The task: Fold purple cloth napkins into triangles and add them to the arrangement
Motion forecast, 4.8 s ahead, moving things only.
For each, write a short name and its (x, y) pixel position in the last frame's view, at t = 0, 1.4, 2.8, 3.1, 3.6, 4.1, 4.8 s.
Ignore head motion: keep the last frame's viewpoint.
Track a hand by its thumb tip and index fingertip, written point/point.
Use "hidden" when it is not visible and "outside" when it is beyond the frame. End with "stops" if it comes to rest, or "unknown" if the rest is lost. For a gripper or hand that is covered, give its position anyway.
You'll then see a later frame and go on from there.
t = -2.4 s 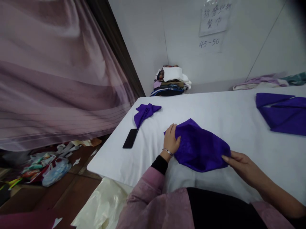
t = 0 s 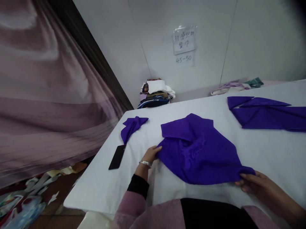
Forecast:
purple cloth napkin: (199, 150) (191, 163) (190, 136) (190, 135) (190, 137) (190, 136) (186, 134)
left hand: (162, 146)/(161, 149) (151, 179)/(148, 175) (156, 128)/(156, 130) (156, 128)/(156, 130) (155, 128)/(155, 130) (154, 128)/(153, 128) (175, 140)/(173, 134)

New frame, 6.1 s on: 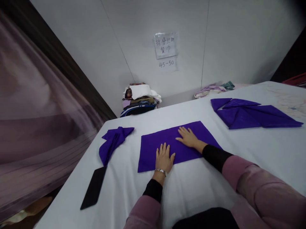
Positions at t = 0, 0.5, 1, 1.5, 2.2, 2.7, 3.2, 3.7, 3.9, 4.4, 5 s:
left hand: (174, 153)/(169, 145) (173, 153)/(169, 145) (172, 139)/(169, 133) (159, 138)/(152, 134) (167, 155)/(162, 147) (169, 151)/(162, 144) (155, 155)/(148, 150) (167, 137)/(164, 131) (168, 136)/(165, 131) (169, 136)/(164, 131) (144, 141)/(139, 139)
right hand: (177, 138)/(178, 130) (176, 142)/(177, 133) (171, 140)/(172, 132) (174, 139)/(176, 131) (169, 156)/(169, 145) (205, 147)/(205, 136) (190, 152)/(189, 141) (170, 137)/(171, 130) (167, 136)/(168, 130) (193, 128)/(195, 122) (192, 128)/(195, 122)

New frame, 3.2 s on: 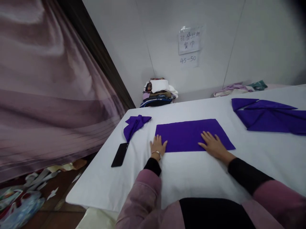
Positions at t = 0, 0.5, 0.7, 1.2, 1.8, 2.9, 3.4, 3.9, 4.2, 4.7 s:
left hand: (167, 141)/(161, 136) (179, 128)/(177, 123) (180, 128)/(177, 123) (181, 128)/(177, 124) (159, 128)/(154, 127) (171, 136)/(166, 131) (174, 140)/(168, 134) (159, 137)/(155, 135) (159, 129)/(157, 130) (157, 130)/(157, 131)
right hand: (199, 144)/(200, 135) (182, 128)/(183, 123) (180, 128)/(181, 123) (206, 124)/(209, 119) (205, 123)/(209, 119) (216, 139)/(216, 133) (217, 140)/(215, 135) (210, 137)/(210, 131) (193, 136)/(193, 129) (193, 138)/(193, 131)

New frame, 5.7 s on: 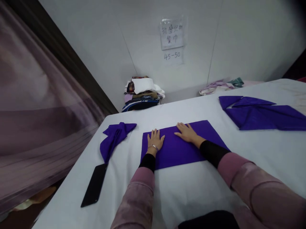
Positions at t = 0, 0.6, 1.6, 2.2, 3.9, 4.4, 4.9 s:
left hand: (164, 135)/(159, 130) (163, 135)/(158, 130) (149, 153)/(150, 145) (155, 150)/(150, 144) (152, 148)/(145, 142) (167, 138)/(163, 132) (169, 138)/(163, 132)
right hand: (176, 133)/(177, 126) (172, 145)/(172, 134) (212, 141)/(213, 130) (183, 147)/(184, 135) (208, 145)/(206, 138) (164, 140)/(165, 132) (199, 126)/(201, 120)

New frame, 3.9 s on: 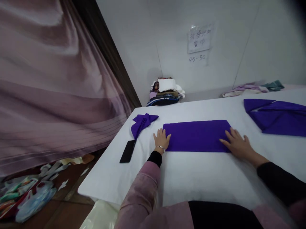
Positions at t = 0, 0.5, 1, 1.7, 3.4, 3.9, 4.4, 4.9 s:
left hand: (170, 134)/(165, 130) (183, 130)/(181, 125) (186, 130)/(180, 125) (166, 125)/(161, 123) (204, 140)/(198, 131) (171, 140)/(163, 135) (164, 144)/(157, 138) (164, 142)/(162, 140)
right hand: (223, 141)/(222, 135) (180, 130)/(182, 124) (216, 124)/(220, 119) (216, 124)/(220, 119) (233, 140)/(233, 132) (234, 140)/(234, 132) unknown

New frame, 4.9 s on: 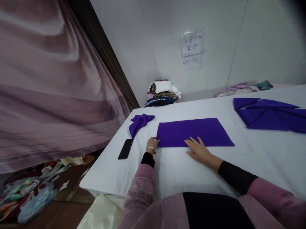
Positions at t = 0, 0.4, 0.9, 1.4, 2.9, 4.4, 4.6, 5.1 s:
purple cloth napkin: (192, 132) (201, 131) (203, 131) stops
left hand: (159, 140)/(157, 138) (182, 127)/(180, 123) (210, 145)/(210, 138) (195, 145)/(198, 140) (191, 145)/(194, 144) (196, 145)/(197, 144) (196, 145)/(197, 144) (194, 133)/(197, 132)
right hand: (188, 152)/(184, 141) (189, 132)/(186, 128) (209, 136)/(209, 132) (222, 138)/(221, 129) (235, 142)/(233, 135) (188, 124)/(190, 118) (192, 122)/(196, 118) (196, 122)/(201, 118)

